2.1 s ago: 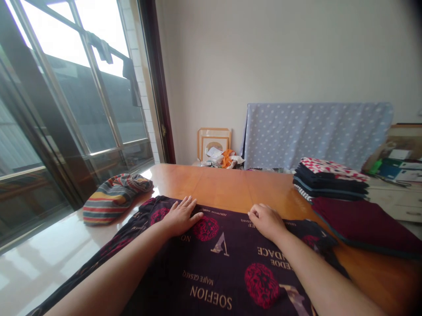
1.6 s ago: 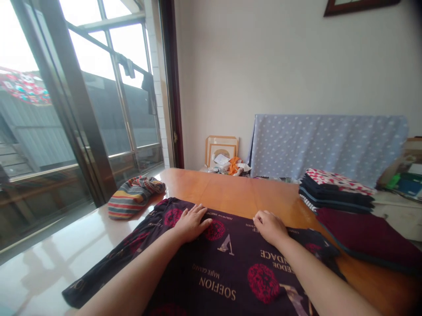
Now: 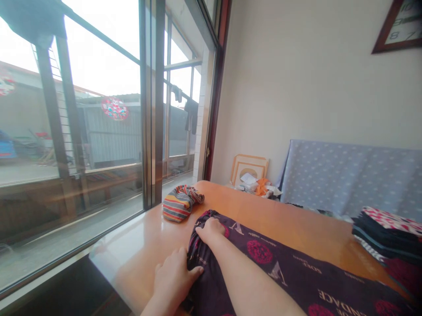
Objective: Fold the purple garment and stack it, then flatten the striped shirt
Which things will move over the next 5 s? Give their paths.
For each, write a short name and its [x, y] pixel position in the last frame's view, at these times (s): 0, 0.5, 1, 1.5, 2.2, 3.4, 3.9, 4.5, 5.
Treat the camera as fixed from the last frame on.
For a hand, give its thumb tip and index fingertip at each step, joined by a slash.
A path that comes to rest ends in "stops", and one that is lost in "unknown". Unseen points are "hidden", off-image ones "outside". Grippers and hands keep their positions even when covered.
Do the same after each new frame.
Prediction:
purple printed garment: [270, 272] [301, 299] outside outside outside outside outside outside outside
left hand: [199, 267]/[189, 262] [211, 265]/[208, 265] outside/[366, 304] outside outside [295, 280]/[285, 261] [270, 295]/[260, 288] [265, 294]/[259, 303] outside
right hand: [198, 227]/[205, 224] [225, 220]/[224, 221] unknown

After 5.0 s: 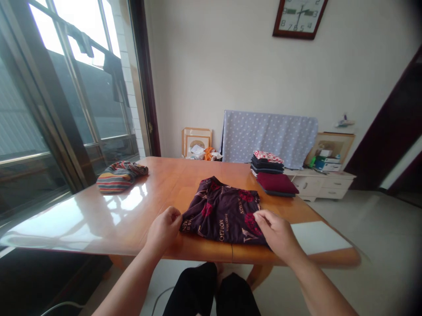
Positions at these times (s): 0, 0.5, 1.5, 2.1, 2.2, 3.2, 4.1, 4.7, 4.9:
purple printed garment: [223, 213] [223, 212] [221, 213] [217, 214] [218, 213] [216, 210] [214, 211] [215, 214] [213, 218]
left hand: [181, 216]/[180, 220] [184, 218]/[184, 221] [185, 211]/[182, 213] [172, 207]/[172, 207] [179, 201]/[177, 202] [198, 189]/[194, 193] [197, 186]/[195, 184] [189, 182]/[186, 181] [184, 178]/[181, 179]
right hand: [258, 217]/[255, 219] [245, 220]/[247, 227] [244, 221]/[247, 226] [243, 222]/[246, 226] [243, 221]/[246, 226] [244, 184]/[246, 184] stops

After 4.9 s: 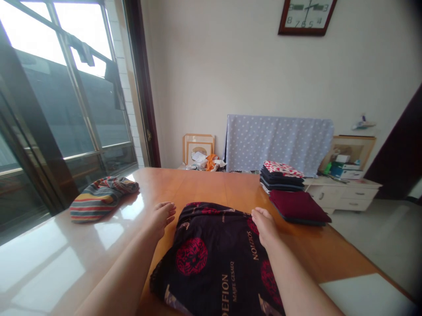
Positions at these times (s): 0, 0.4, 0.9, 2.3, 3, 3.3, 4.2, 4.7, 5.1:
purple printed garment: [214, 259] [215, 256] [217, 249] [223, 258] [227, 260] [228, 260] [225, 258] [232, 263] [231, 267]
left hand: [176, 204]/[173, 205] [188, 200]/[186, 199] [191, 198]/[192, 198] [205, 203]/[203, 206] [203, 227]/[200, 219] [203, 226]/[200, 219] [203, 227]/[200, 219] [201, 238]/[200, 231] [233, 297]/[234, 282]
right hand: [252, 211]/[254, 208] [253, 210]/[254, 208] [252, 209]/[253, 207] [258, 207]/[258, 208] [280, 203]/[280, 201] [277, 192]/[277, 190] [261, 267]/[266, 244] [301, 299]/[295, 270] outside

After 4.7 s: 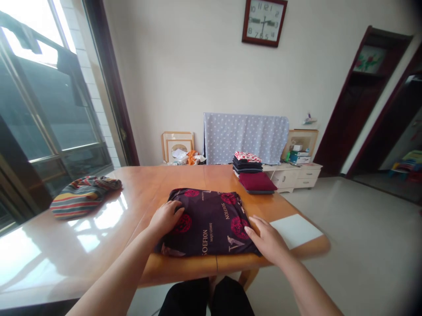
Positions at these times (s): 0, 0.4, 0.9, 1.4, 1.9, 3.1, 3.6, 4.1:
purple printed garment: [208, 221] [206, 221] [207, 223] [204, 222] [202, 219] [202, 232] [201, 220] [202, 221]
left hand: [184, 209]/[183, 206] [206, 234]/[208, 229] [206, 239]/[207, 233] [207, 260]/[204, 234] [187, 252]/[197, 233] [146, 176]/[150, 171] [166, 182]/[169, 181] [167, 184]/[167, 181]
right hand: [248, 230]/[248, 218] [259, 255]/[252, 239] [271, 253]/[264, 249] [259, 249]/[250, 243] [253, 222]/[250, 217] [256, 169]/[257, 167] [236, 178]/[237, 176] unknown

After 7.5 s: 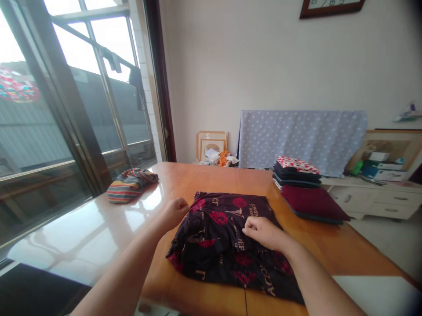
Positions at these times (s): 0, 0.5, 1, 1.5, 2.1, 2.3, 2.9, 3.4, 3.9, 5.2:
left hand: [189, 208]/[187, 213] [188, 240]/[183, 246] [174, 238]/[173, 240] [185, 247]/[188, 239] [187, 255]/[191, 246] [184, 256]/[188, 251] [192, 249]/[192, 247] [192, 250]/[195, 245] [191, 249]/[194, 244] [194, 249]/[183, 260]
right hand: [245, 231]/[248, 234] [245, 234]/[248, 236] [244, 235]/[247, 236] [245, 250]/[246, 247] [258, 251]/[257, 255] [261, 269]/[258, 267] [297, 270]/[286, 257] [290, 268]/[286, 267] [299, 260]/[295, 259] [314, 301]/[301, 297]

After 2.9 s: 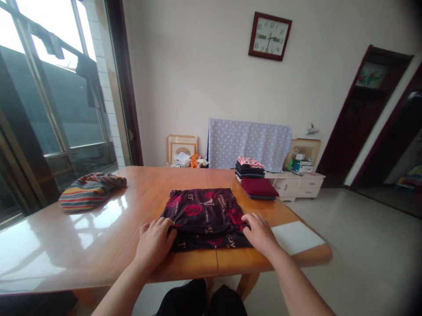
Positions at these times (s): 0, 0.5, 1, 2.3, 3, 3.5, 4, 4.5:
left hand: [174, 229]/[174, 230] [174, 231]/[176, 228] [173, 231]/[175, 228] [176, 228]/[167, 240] [196, 235]/[191, 216] [195, 236]/[188, 216] [192, 207]/[193, 206] [190, 209]/[190, 205]
right hand: [248, 229]/[242, 223] [244, 229]/[242, 229] [249, 221]/[246, 221] [256, 241]/[249, 242] [243, 213]/[238, 211] [226, 221]/[233, 211] [218, 191]/[218, 191] [219, 199]/[223, 194]

